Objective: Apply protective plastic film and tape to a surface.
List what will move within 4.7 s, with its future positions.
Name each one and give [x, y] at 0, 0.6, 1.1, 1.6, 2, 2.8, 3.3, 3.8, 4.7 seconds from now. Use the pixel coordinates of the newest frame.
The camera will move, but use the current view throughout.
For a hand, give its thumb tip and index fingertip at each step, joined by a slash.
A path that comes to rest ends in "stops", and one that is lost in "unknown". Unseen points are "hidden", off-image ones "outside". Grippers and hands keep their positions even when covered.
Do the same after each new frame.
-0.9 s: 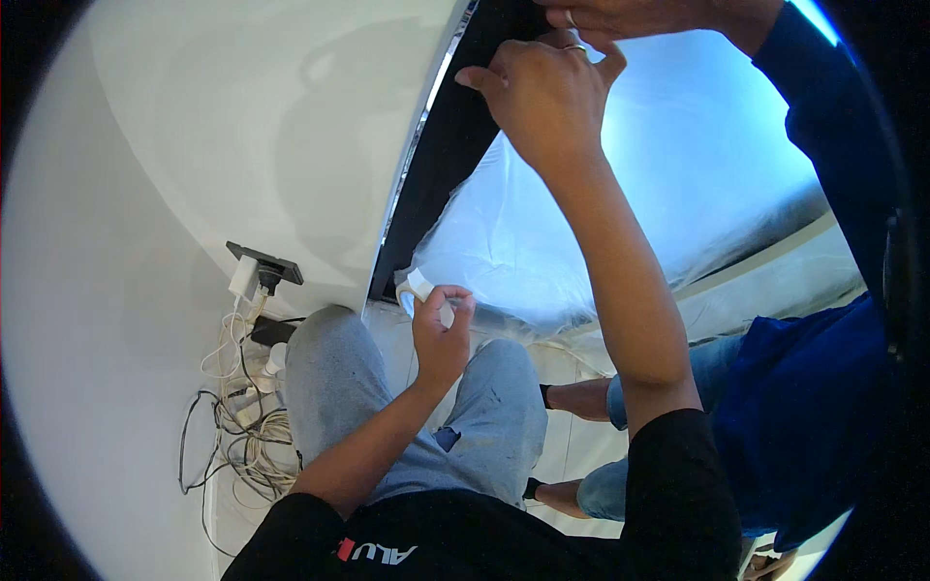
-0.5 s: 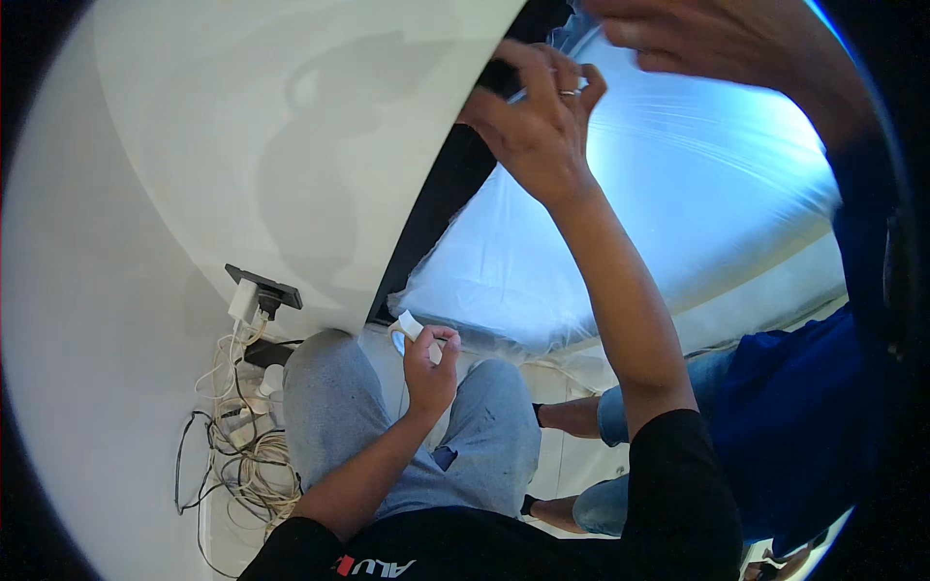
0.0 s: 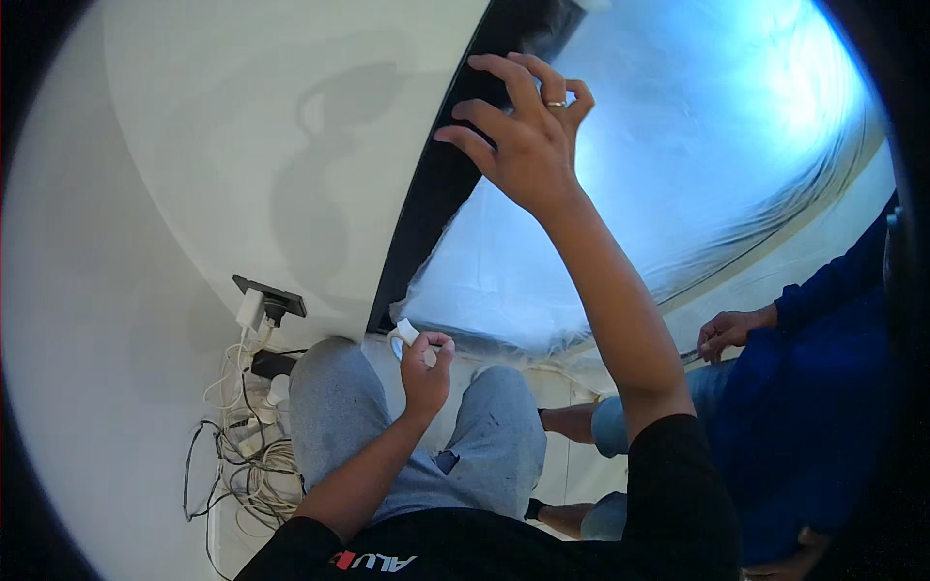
roll of white masking tape: [408, 343] [458, 362] [442, 409] [438, 425] [424, 424] hidden hidden [396, 376] [378, 426]
left hand: [450, 347]/[447, 345] [467, 389]/[466, 325] [455, 400]/[454, 394] [446, 407]/[440, 404] [454, 424]/[440, 411] [427, 400]/[408, 399] [398, 401]/[386, 402] [394, 377]/[379, 376] [413, 441]/[395, 428]
right hand: [453, 130]/[467, 119] [473, 374]/[474, 348] [465, 388]/[467, 385] [456, 405]/[456, 391] [472, 408]/[474, 406] [526, 377]/[528, 374] [523, 378]/[524, 373] [591, 416]/[541, 367] [489, 409]/[486, 401]

